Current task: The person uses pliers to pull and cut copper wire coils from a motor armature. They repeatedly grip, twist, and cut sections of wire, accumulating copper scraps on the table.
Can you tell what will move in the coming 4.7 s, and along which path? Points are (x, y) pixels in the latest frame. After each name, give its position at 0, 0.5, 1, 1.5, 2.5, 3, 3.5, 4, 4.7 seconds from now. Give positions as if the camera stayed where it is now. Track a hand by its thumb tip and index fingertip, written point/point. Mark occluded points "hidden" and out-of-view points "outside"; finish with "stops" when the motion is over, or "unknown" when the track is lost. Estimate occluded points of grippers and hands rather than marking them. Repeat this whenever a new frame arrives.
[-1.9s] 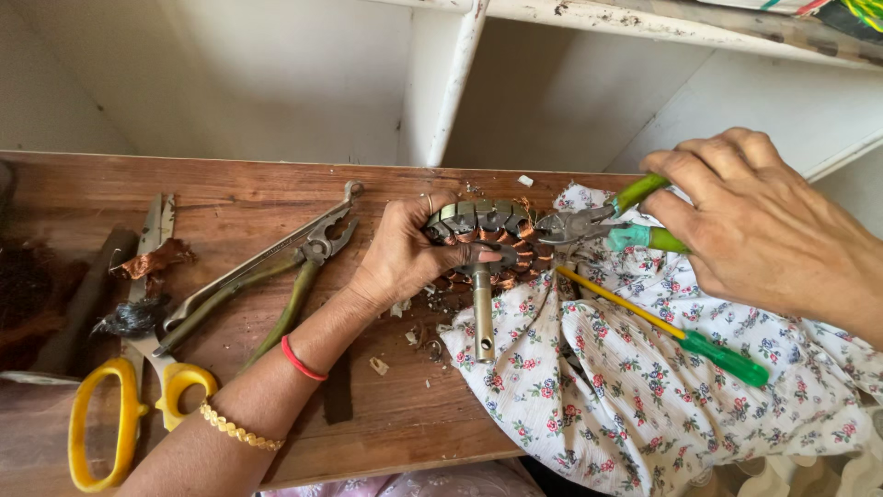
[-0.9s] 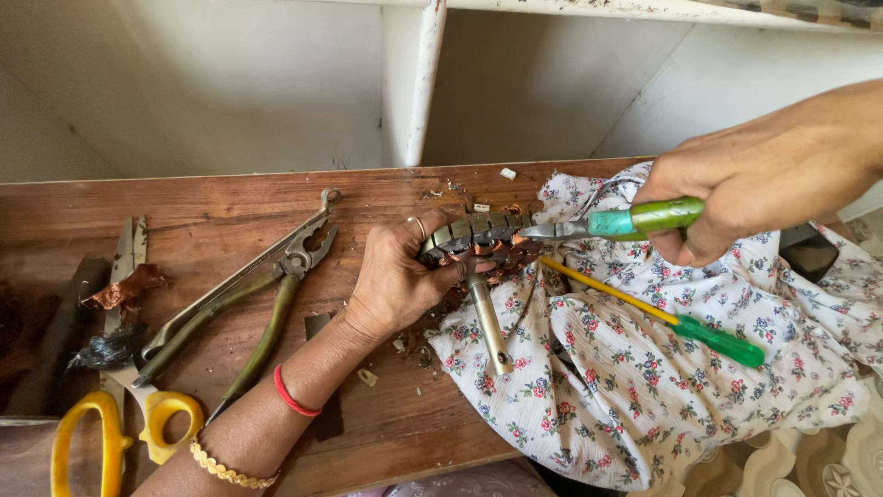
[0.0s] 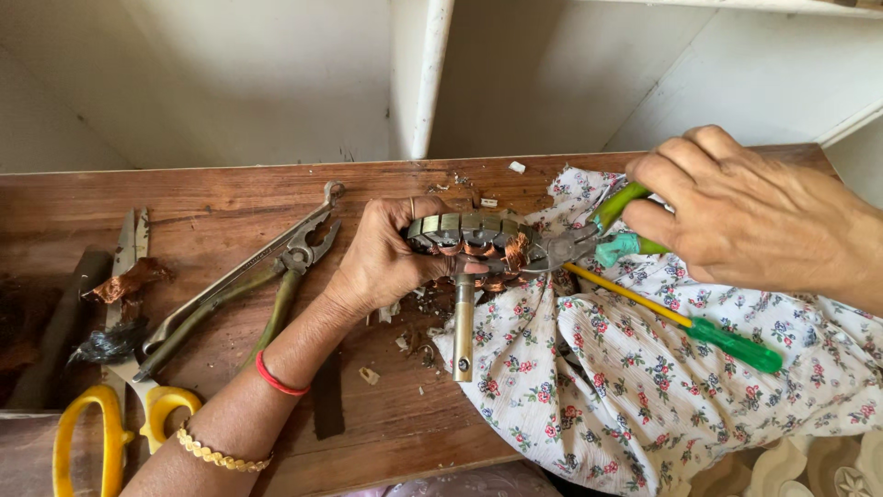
motor armature with copper coils and shaft: (466, 246) (464, 239) (466, 236) (469, 241) (476, 242) (458, 236) stops
green-handled cutting pliers with teal tape: (596, 239) (593, 220) (603, 232) (615, 216) (596, 244) (570, 232) (556, 228) (612, 187) (582, 182)
small clump of copper coil wire: (516, 251) (507, 217) (512, 225) (524, 241) hidden hidden hidden hidden hidden
left hand: (467, 264)/(463, 240) (470, 249)/(466, 225) (474, 254)/(460, 234) (469, 264)/(457, 243) (469, 261)/(460, 240) (464, 246)/(461, 217) (459, 238)/(451, 208) (452, 228)/(446, 196) (459, 233)/(453, 205)
right hand: (677, 223)/(644, 203) (685, 227)/(655, 195) (726, 263)/(657, 224) (729, 243)/(683, 236) (691, 277)/(644, 235) (633, 217)/(626, 195) (616, 210)/(623, 181) (672, 177)/(666, 151) (641, 180)/(636, 138)

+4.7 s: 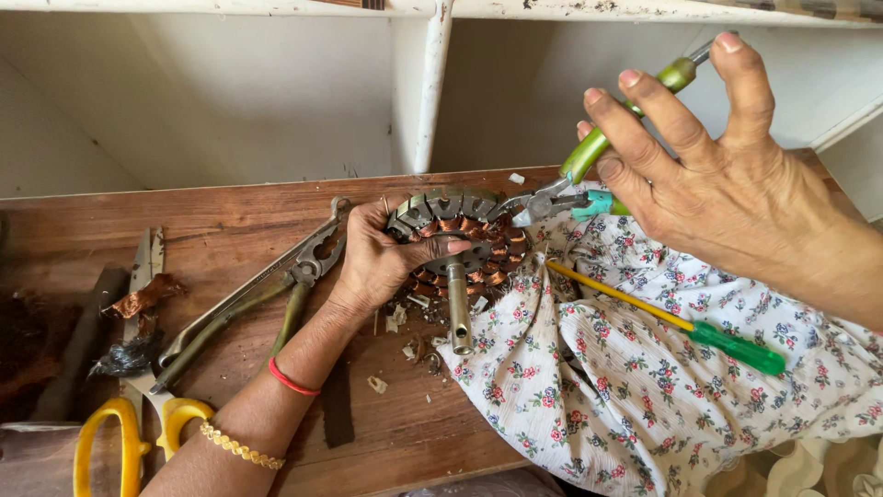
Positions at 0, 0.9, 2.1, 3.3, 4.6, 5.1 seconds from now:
motor armature with copper coils and shaft: (457, 244) (459, 244) (479, 237) (500, 221) (508, 213) (501, 217)
green-handled cutting pliers with teal tape: (575, 191) (578, 206) (594, 212) (605, 195) (619, 203) (613, 200)
small clump of copper coil wire: hidden (493, 205) (509, 226) (540, 187) (551, 179) (547, 177)
left hand: (457, 244)/(451, 217) (464, 250)/(442, 227) (497, 245)/(477, 222) (518, 231)/(507, 199) (521, 221)/(505, 178) (513, 224)/(486, 191)
right hand: (634, 186)/(626, 145) (659, 217)/(635, 191) (647, 205)/(684, 175) (668, 175)/(685, 142) (712, 222)/(659, 188) (665, 202)/(669, 182)

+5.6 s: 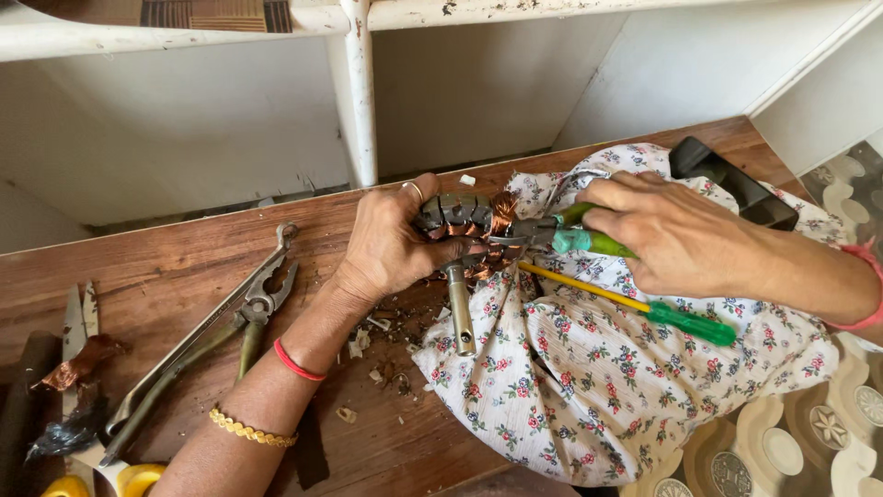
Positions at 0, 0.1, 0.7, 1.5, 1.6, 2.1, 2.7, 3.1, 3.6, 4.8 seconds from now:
motor armature with copper coils and shaft: (458, 235) (454, 228) (462, 271) (455, 264) (450, 232) (427, 239) (422, 233) (446, 242) (455, 245) (426, 244)
green-handled cutting pliers with teal tape: (557, 232) (559, 223) (400, 237) (244, 207) (340, 123) (504, 149) (491, 195) (493, 195) (500, 186) (475, 202)
small clump of copper coil wire: (502, 213) (501, 209) (302, 247) (134, 407) stops
left hand: (476, 245)/(446, 206) (474, 242)/(445, 207) (461, 209)/(428, 168) (455, 217)/(430, 176) (460, 235)/(438, 192) (433, 246)/(414, 214) (424, 241)/(404, 202) (413, 256)/(434, 206) (480, 315)/(503, 280) (454, 287)/(422, 211)
right hand: (640, 245)/(586, 215) (649, 243)/(593, 207) (456, 216)/(474, 181) (351, 164)/(334, 137) (451, 111)/(419, 91) (537, 187)/(522, 155) (535, 230)/(510, 196) (530, 229)/(510, 202) (520, 237)/(501, 204) (530, 244)/(524, 215)

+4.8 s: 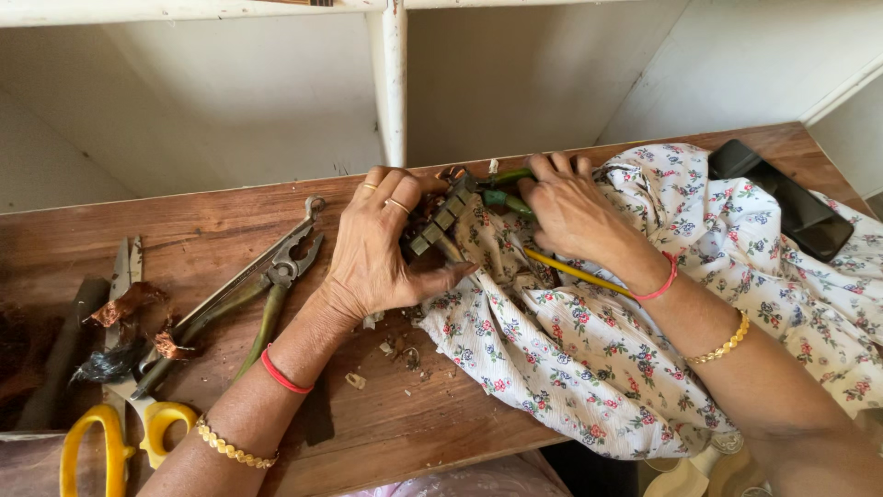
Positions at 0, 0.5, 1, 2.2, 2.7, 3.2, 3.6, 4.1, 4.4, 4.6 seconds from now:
motor armature with copper coils and shaft: (440, 218) (433, 221) (431, 215) (452, 207) (392, 180) (424, 192) (450, 219) (429, 231) (422, 242) (427, 253)
green-handled cutting pliers with teal tape: (497, 191) (541, 174) (532, 187) (525, 197) stops
left hand: (465, 263)/(438, 186) (428, 256)/(415, 187) (433, 242)/(397, 193) (438, 226)/(429, 187) (396, 178)/(375, 162) (429, 198)/(409, 180) (468, 248)/(422, 204) (427, 254)/(380, 157) (371, 221)/(416, 149) (403, 212)/(486, 176)
right hand: (549, 235)/(545, 206) (582, 210)/(580, 187) (573, 223)/(565, 198) (563, 241)/(568, 202) (557, 242)/(564, 200) (558, 241)/(562, 201) (557, 240)/(562, 198) (556, 241)/(555, 194) stops

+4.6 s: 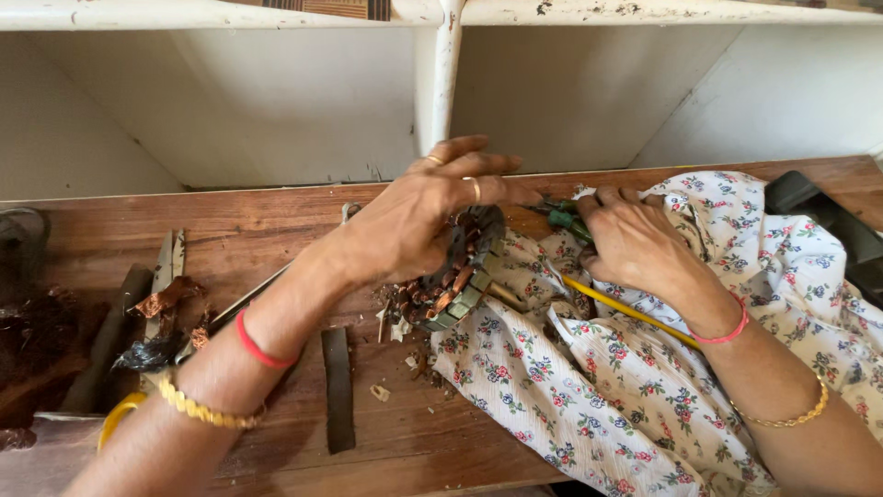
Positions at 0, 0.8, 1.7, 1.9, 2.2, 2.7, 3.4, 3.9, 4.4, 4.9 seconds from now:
motor armature with copper coils and shaft: (462, 269) (471, 304) (477, 230) (474, 227) stops
green-handled cutting pliers with teal tape: (560, 214) (558, 214) (556, 213) (557, 205) (581, 173) (544, 249) (532, 251) (527, 246) (530, 241) (531, 235)
left hand: (440, 225)/(530, 196) (465, 255)/(456, 256) (453, 237)/(452, 195) (449, 241)/(452, 204) (449, 240)/(447, 206) (445, 239)/(439, 216) (445, 239)/(438, 213) (447, 239)/(438, 213) (448, 240)/(443, 210) (444, 243)/(448, 205)
right hand: (596, 262)/(588, 211) (585, 263)/(586, 219) (589, 256)/(584, 208) (588, 245)/(587, 209) (589, 212)/(590, 197) (576, 315)/(550, 300) (569, 311)/(532, 299) (558, 306)/(523, 292) (560, 296)/(527, 280) (571, 283)/(543, 279)

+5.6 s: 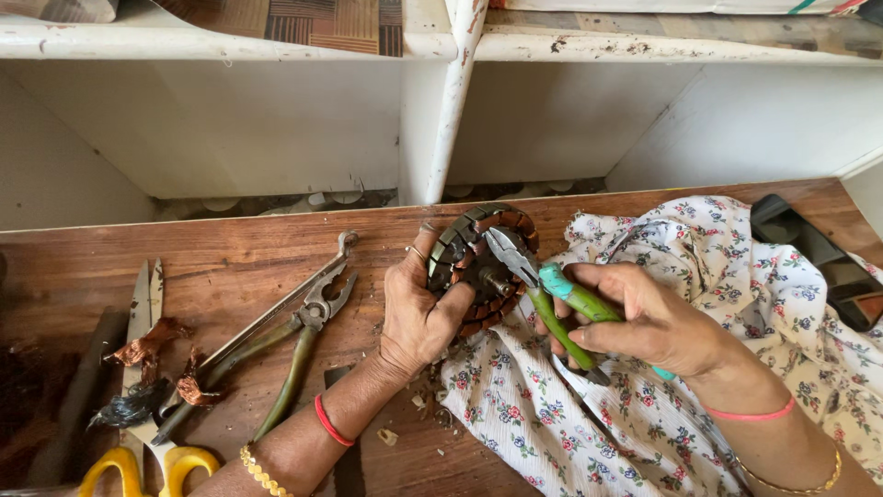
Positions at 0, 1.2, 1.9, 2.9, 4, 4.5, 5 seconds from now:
motor armature with copper coils and shaft: (483, 264) (482, 264) (480, 267) (481, 270) (491, 271) (503, 288) (488, 272)
green-handled cutting pliers with teal tape: (546, 286) (536, 295) (572, 261) (578, 223) (642, 264) (656, 295) (642, 295)
left hand: (458, 284)/(466, 242) (458, 286)/(460, 236) (454, 287)/(455, 250) (470, 277)/(450, 247) (502, 267)/(535, 231) (522, 289)/(519, 248) (505, 271)/(502, 237)
right hand: (580, 341)/(554, 321) (534, 349)/(536, 346) (577, 318)/(557, 277) (575, 287)/(560, 267) (701, 312)/(678, 274) (766, 348)/(695, 291) (747, 352)/(697, 298)

